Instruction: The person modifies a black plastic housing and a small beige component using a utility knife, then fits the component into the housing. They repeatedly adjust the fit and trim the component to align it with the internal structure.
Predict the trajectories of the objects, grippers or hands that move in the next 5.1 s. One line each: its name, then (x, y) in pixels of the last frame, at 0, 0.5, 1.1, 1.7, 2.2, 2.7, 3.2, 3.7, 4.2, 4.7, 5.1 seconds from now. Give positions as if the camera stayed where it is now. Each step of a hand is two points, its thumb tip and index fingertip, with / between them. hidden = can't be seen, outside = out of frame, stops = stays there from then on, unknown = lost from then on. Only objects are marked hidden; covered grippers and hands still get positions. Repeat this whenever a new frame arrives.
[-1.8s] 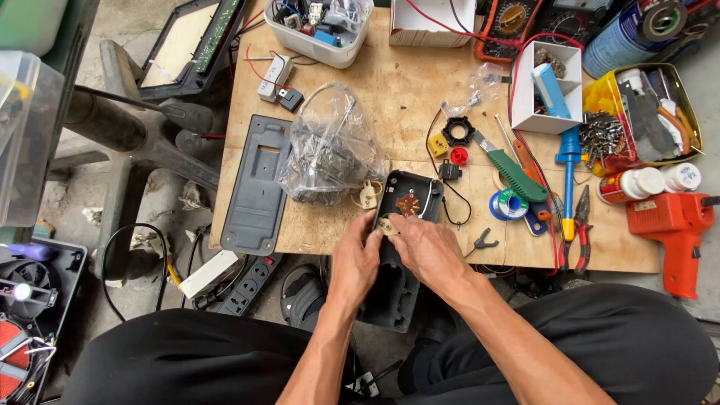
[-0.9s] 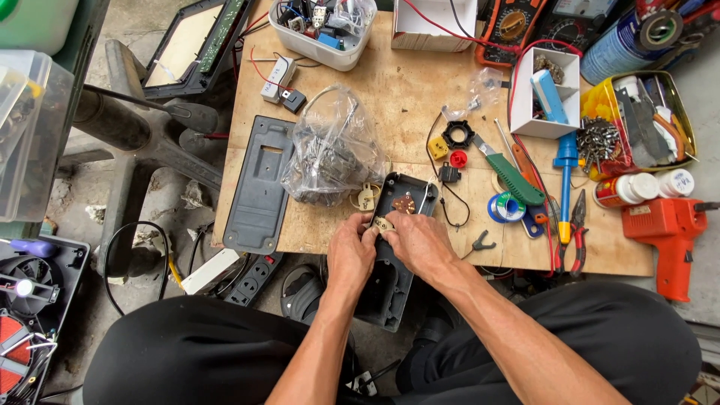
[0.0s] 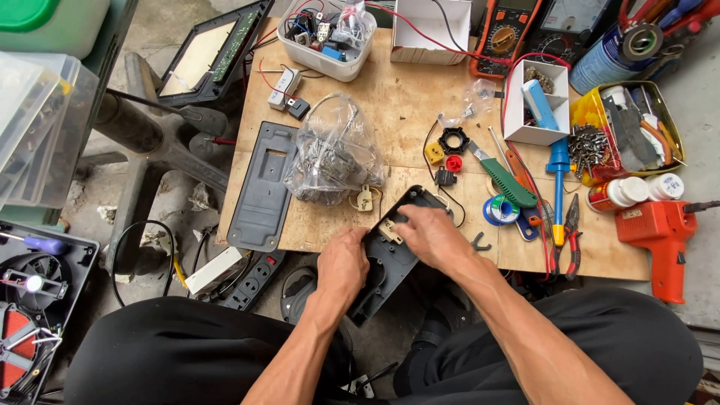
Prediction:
black plastic housing: (389, 259) (381, 287) (366, 331) (340, 337) (341, 337) (342, 339) (342, 338) (338, 334) (347, 329) (354, 333) (351, 325)
small beige component: (390, 231) (397, 273) (395, 329) (374, 340) (374, 342) (372, 343) (373, 342) (373, 336) (379, 333) (411, 303) (416, 258)
left hand: (358, 245)/(369, 235) (365, 252)/(379, 255) (324, 344)/(312, 362) (355, 347)/(350, 330) (354, 345)/(347, 336) (357, 345)/(347, 332) (357, 342)/(344, 329) (357, 342)/(339, 327) (347, 352)/(349, 332) (351, 351)/(348, 341) (344, 339)/(342, 329)
right hand: (395, 237)/(394, 221) (379, 267)/(384, 245) (385, 320)/(382, 328) (366, 337)/(366, 322) (367, 332)/(371, 325) (368, 332)/(367, 343) (366, 331)/(374, 320) (376, 346)/(374, 308) (369, 347)/(374, 315) (397, 319)/(410, 297) (409, 250)/(413, 238)

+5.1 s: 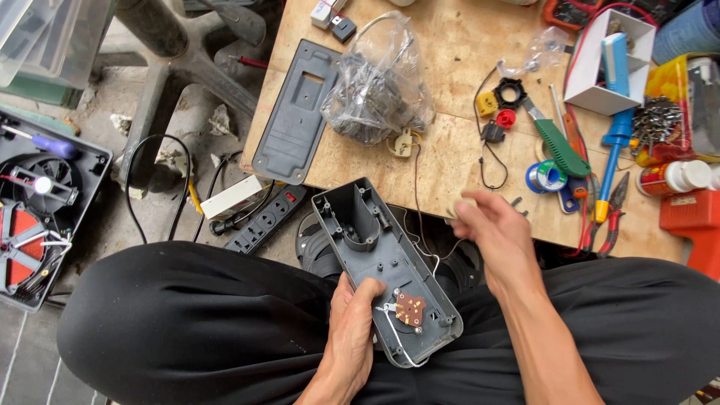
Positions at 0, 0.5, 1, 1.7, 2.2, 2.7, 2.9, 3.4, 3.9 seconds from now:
black plastic housing: (387, 272) (405, 259) (426, 225) (440, 212) (449, 207) stops
small beige component: (452, 217) (428, 147) stops
green utility knife: (558, 144) (558, 144) (558, 144) (543, 140) (520, 207) (493, 220) (491, 223) (512, 206) (497, 203)
left hand: (379, 285)/(376, 276) (411, 263)/(404, 248) (436, 282)/(420, 230) (430, 260)/(405, 191) (443, 254)/(413, 192) (441, 257)/(411, 195) stops
right hand: (458, 204)/(460, 194) (495, 203)/(479, 210) (458, 178)/(467, 194) (526, 164)/(556, 145) (527, 225)/(511, 218) (481, 238)/(476, 217) (474, 239)/(479, 215) (494, 226)/(502, 199) (484, 218)/(493, 194)

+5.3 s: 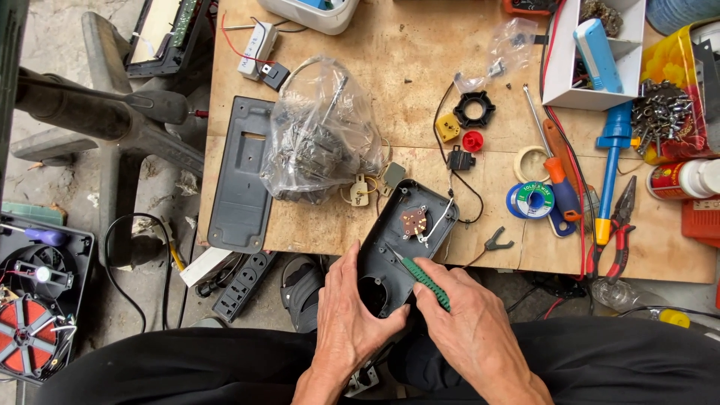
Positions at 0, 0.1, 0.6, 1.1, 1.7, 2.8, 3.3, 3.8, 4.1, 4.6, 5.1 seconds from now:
black plastic housing: (403, 247) (403, 247) (403, 248) (406, 254) (410, 255) (414, 250) stops
left hand: (405, 310)/(355, 242) (406, 308)/(357, 241) (408, 308)/(357, 241) (405, 311)/(358, 242) (404, 310)/(361, 242) (409, 310)/(364, 236) stops
right hand: (420, 291)/(414, 259) (419, 291)/(414, 260) (416, 294)/(414, 264) (420, 296)/(417, 266) (417, 303)/(419, 267) (426, 296)/(414, 258) (423, 301)/(421, 258) (440, 313)/(408, 265) (425, 296)/(421, 256) (423, 295)/(417, 258) (422, 303)/(420, 262)

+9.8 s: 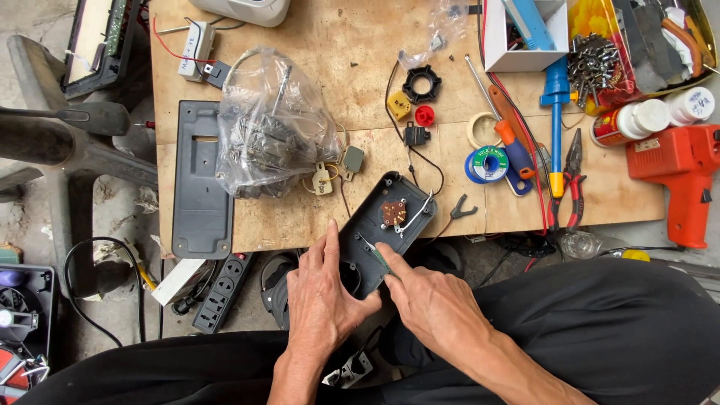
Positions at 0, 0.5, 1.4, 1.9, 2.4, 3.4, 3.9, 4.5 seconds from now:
right hand: (389, 286)/(380, 244) (390, 288)/(381, 246) (389, 277)/(381, 238) (408, 289)/(371, 246) (388, 262)/(377, 228) (388, 283)/(375, 242) (404, 286)/(369, 242) (388, 276)/(380, 235)

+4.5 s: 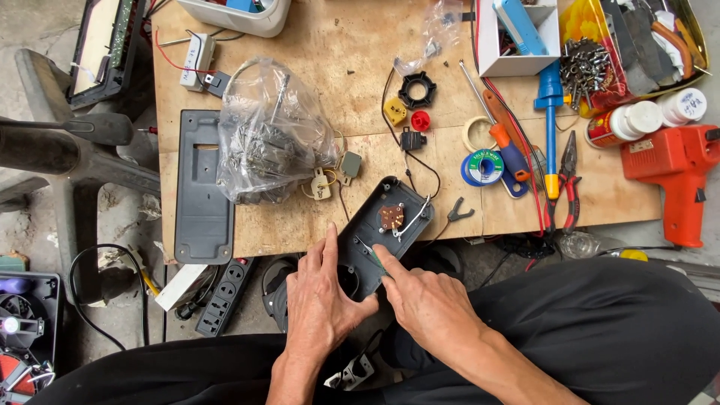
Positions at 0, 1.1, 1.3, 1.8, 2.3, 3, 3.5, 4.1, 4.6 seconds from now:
right hand: (386, 287)/(378, 246) (390, 289)/(378, 248) (409, 298)/(374, 254) (379, 290)/(382, 246) (388, 279)/(390, 246) (387, 276)/(384, 253) (392, 284)/(386, 248) (390, 272)/(388, 241) (410, 286)/(384, 248)

